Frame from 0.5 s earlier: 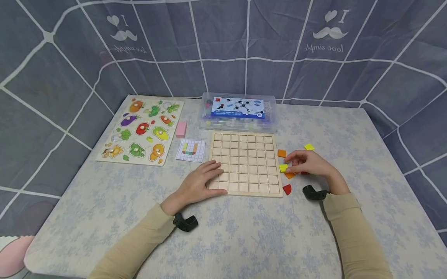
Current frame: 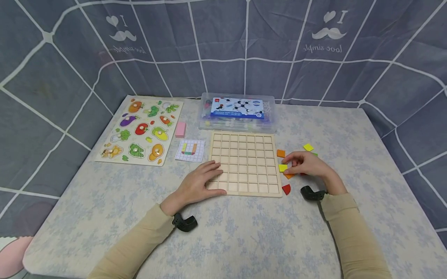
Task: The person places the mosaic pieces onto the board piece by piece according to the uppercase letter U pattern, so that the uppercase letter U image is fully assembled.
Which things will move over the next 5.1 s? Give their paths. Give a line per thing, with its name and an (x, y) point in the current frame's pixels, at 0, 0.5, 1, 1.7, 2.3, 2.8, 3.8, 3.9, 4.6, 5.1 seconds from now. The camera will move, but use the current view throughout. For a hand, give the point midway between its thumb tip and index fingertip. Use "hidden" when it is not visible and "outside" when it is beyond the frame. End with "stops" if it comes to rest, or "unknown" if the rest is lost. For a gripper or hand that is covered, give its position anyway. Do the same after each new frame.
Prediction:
yellow square tile: (283, 167) (283, 166) (283, 165) (280, 161) (263, 150) (238, 141) (225, 143) stops
right hand: (283, 168) (283, 168) (283, 166) (280, 162) (262, 151) (235, 141) (222, 143) (222, 143) (229, 141) (269, 136)

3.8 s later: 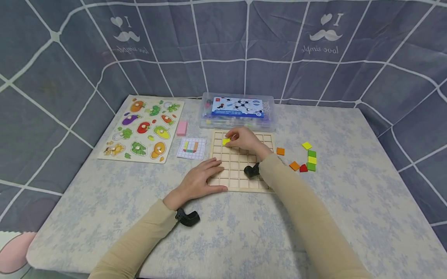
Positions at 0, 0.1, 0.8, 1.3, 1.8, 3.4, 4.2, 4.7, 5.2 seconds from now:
right hand: (223, 141) (223, 141) (230, 139) (269, 134) (294, 136) (306, 141) stops

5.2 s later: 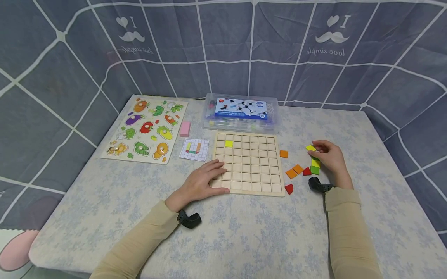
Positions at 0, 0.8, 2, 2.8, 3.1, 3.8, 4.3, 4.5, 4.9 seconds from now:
yellow square tile: (311, 148) (297, 143) (235, 148) (228, 150) stops
right hand: (310, 147) (296, 142) (230, 145) (225, 148) (226, 148) (256, 138) (296, 135) (307, 137) (316, 141)

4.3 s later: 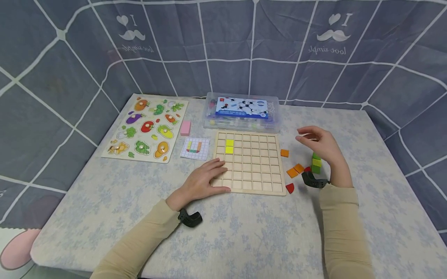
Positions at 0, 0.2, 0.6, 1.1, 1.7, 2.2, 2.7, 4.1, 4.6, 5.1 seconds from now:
right hand: (297, 134) (308, 136) (317, 140) (323, 147) (322, 157) (320, 160) (320, 162) (317, 160) stops

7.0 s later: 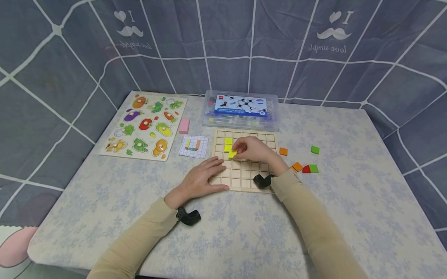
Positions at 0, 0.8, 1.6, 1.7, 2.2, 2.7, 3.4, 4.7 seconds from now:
right hand: (231, 155) (226, 157) (232, 154) (236, 152) (265, 148) (289, 153) (304, 163) (307, 168)

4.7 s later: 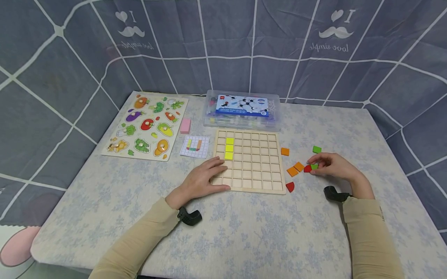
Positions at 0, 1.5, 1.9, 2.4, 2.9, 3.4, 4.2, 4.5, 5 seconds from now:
red quarter-circle tile: (307, 168) (306, 165) (305, 164) (300, 160) (278, 155) (249, 155) (231, 161) stops
right hand: (309, 168) (307, 165) (306, 165) (300, 161) (276, 155) (247, 153) (228, 157) stops

